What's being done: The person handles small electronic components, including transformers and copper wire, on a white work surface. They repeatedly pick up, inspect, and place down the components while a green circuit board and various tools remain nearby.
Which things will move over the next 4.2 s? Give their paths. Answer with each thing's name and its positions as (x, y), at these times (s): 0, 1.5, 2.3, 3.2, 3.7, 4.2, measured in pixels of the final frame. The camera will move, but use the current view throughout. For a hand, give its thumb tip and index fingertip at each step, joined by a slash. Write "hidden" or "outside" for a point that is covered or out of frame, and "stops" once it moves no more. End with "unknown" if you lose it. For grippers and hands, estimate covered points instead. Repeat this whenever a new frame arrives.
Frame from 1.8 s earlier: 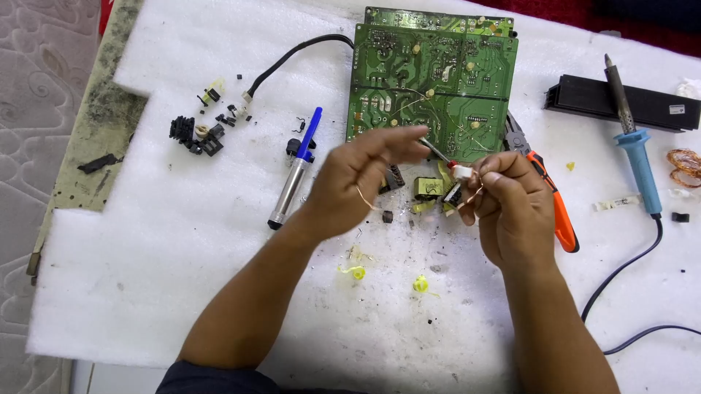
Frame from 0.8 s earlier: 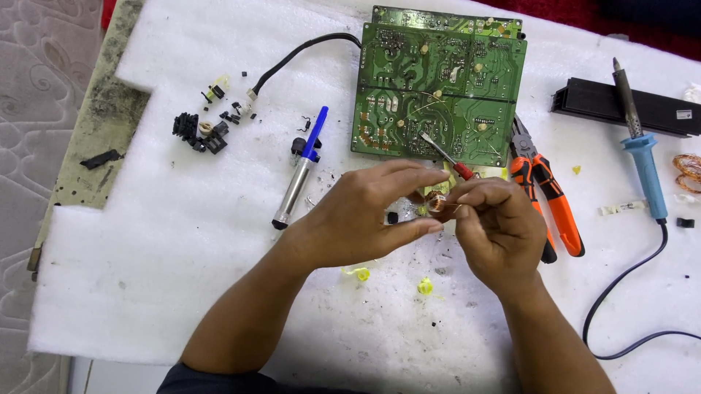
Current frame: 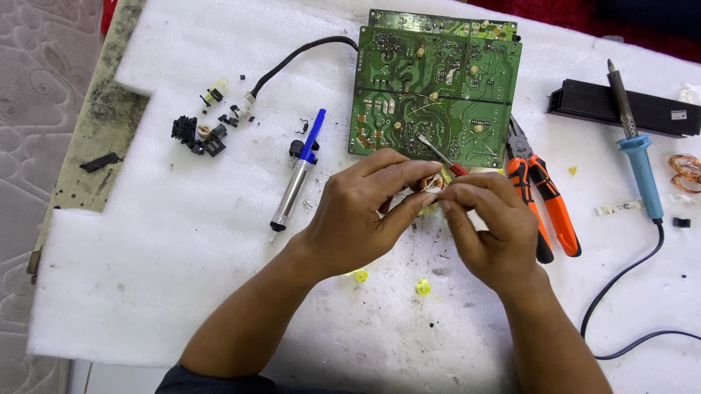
right hand: (446, 201)/(444, 195) (452, 196)/(454, 192) (446, 195)/(443, 188) (448, 197)/(457, 179) (456, 207)/(465, 240) (450, 190)/(450, 182)

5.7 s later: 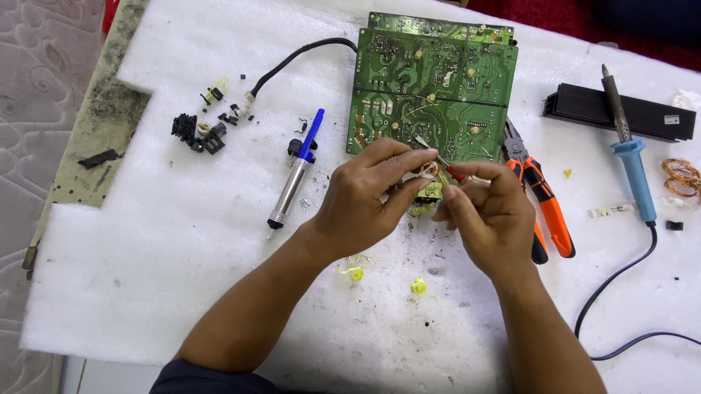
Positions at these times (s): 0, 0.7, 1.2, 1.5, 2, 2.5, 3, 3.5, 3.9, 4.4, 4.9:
small white coil wound with copper wire: (429, 170) (434, 177) (432, 180) (414, 153) (436, 184) (437, 180) (432, 181) (413, 151) (428, 174) (433, 185) (432, 184)
left hand: (427, 178)/(434, 152) (432, 185)/(444, 160) (429, 182)/(437, 163) (408, 159)/(420, 137) (434, 190)/(446, 166) (436, 187)/(449, 162) (430, 186)/(438, 167) (410, 160)/(418, 134) (423, 182)/(433, 160) (428, 192)/(438, 169) (431, 189)/(435, 171)
right hand: (450, 192)/(455, 171) (440, 191)/(441, 186) (433, 200)/(441, 197) (459, 250)/(455, 274) (443, 189)/(444, 183) (439, 192)/(442, 181) (443, 189)/(450, 175) (448, 214)/(426, 240) (442, 188)/(446, 177) (442, 191)/(437, 189) (446, 191)/(450, 185)

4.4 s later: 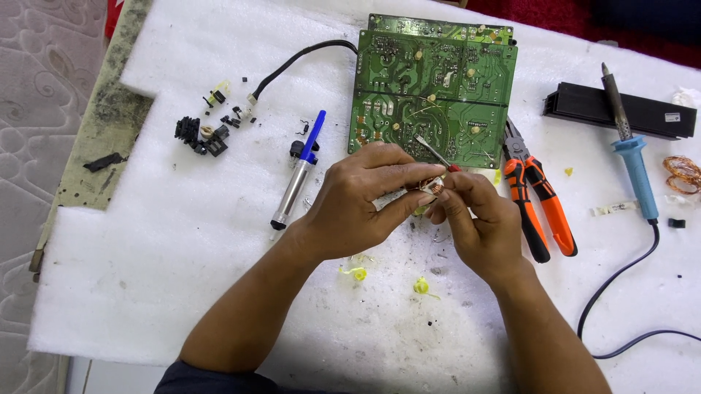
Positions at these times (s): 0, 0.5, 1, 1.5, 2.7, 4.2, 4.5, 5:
small white coil wound with copper wire: (434, 185) (433, 184) (421, 164) (420, 165) (431, 176) (424, 169) (434, 186) (443, 197)
left hand: (429, 192)/(439, 170) (432, 189)/(436, 172) (417, 168)/(419, 151) (419, 172)/(426, 147) (429, 183)/(435, 163) (420, 177)/(426, 151) (431, 192)/(439, 168) (437, 205)/(447, 177)
right hand: (443, 191)/(438, 190) (447, 191)/(451, 185) (420, 251)/(443, 252) (435, 195)/(432, 175) (429, 204)/(435, 200) (441, 197)/(435, 191) (442, 193)/(443, 180) (446, 199)/(443, 193)

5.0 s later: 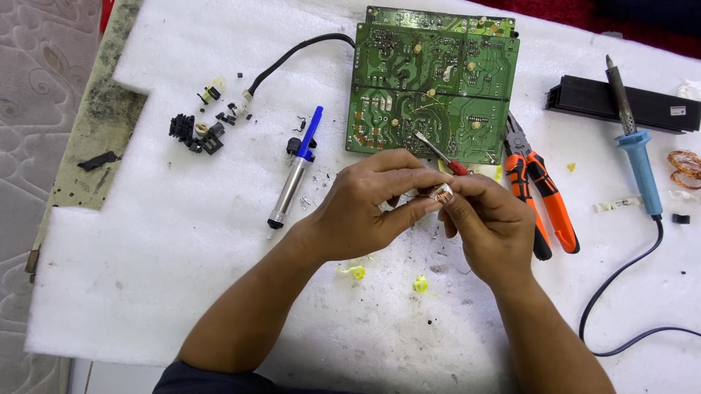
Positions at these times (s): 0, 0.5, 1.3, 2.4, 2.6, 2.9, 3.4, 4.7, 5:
small white coil wound with copper wire: (442, 195) (435, 187) (433, 185) (439, 186) (434, 178) (435, 178) (363, 108) (421, 158) (434, 179)
left hand: (436, 204)/(446, 175) (434, 194)/(439, 170) (429, 192)/(435, 168) (434, 192)/(442, 168) (432, 181)/(437, 161) (427, 184)/(437, 164) (365, 118)/(359, 95) (420, 167)/(423, 139) (434, 185)/(437, 164)
right hand: (446, 197)/(443, 190) (455, 200)/(452, 192) (445, 190)/(441, 191) (453, 191)/(448, 182) (432, 196)/(452, 184) (433, 217)/(441, 209) (394, 293)/(373, 262) (450, 185)/(443, 175) (445, 188)/(455, 172)

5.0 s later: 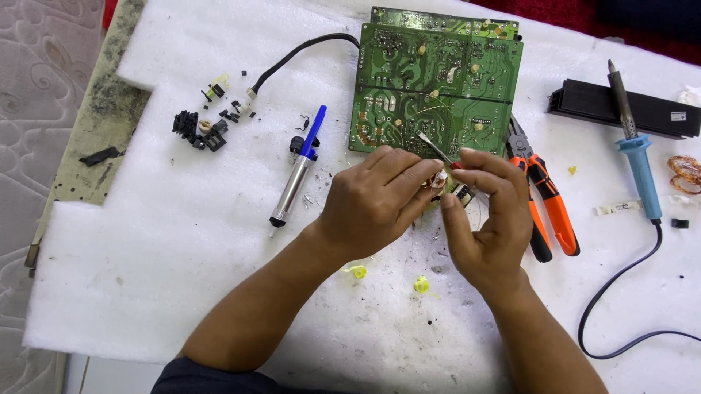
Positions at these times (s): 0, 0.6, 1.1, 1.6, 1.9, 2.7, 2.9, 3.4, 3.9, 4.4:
small white coil wound with copper wire: (437, 180) (404, 142) (422, 163) (433, 180) (433, 174) (428, 167) (392, 126) (387, 122) (402, 139) (430, 187)
left hand: (437, 186)/(440, 164) (403, 150)/(402, 129) (419, 171)/(423, 145) (431, 188)/(434, 166) (430, 183)/(435, 160) (424, 175)/(424, 155) (392, 137)/(387, 116) (386, 132)/(385, 109) (400, 149)/(405, 121) (430, 192)/(436, 172)
right hand: (447, 188)/(458, 172) (418, 264)/(387, 250) (493, 185)/(469, 160) (442, 192)/(440, 188) (437, 199)/(444, 183) (412, 236)/(427, 235) (394, 303)/(411, 289) (401, 254)/(382, 242) (443, 201)/(461, 166) (436, 196)/(441, 191)

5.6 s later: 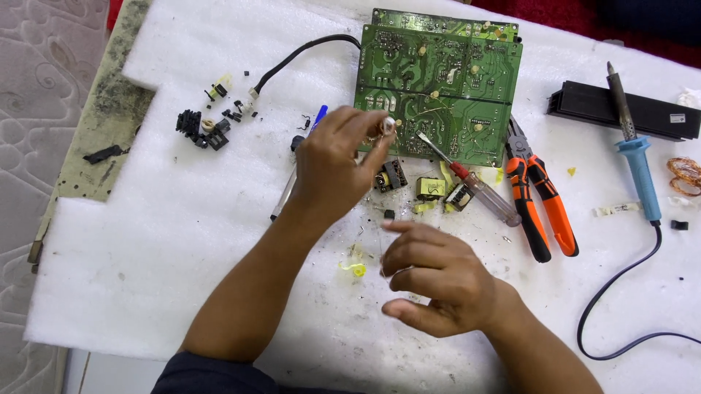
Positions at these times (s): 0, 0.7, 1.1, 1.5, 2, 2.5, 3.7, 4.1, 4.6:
small white coil wound with copper wire: (387, 126) (390, 131) (425, 180) (428, 179) (427, 179) (372, 108) (424, 156) (429, 173) (387, 123)
left hand: (393, 137)/(389, 117) (389, 143)/(392, 124) (423, 191)/(427, 167) (429, 186)/(427, 166) (428, 184)/(426, 168) (373, 119)/(368, 101) (422, 165)/(423, 138) (429, 180)/(430, 160) (385, 134)/(384, 118)
right hand: (386, 300)/(394, 285) (414, 233)/(397, 238) (436, 193)/(436, 188) (428, 200)/(434, 185) (435, 200)/(440, 179) (384, 295)/(368, 274) (435, 188)/(433, 177) (445, 183)/(450, 157) (387, 289)/(406, 270)

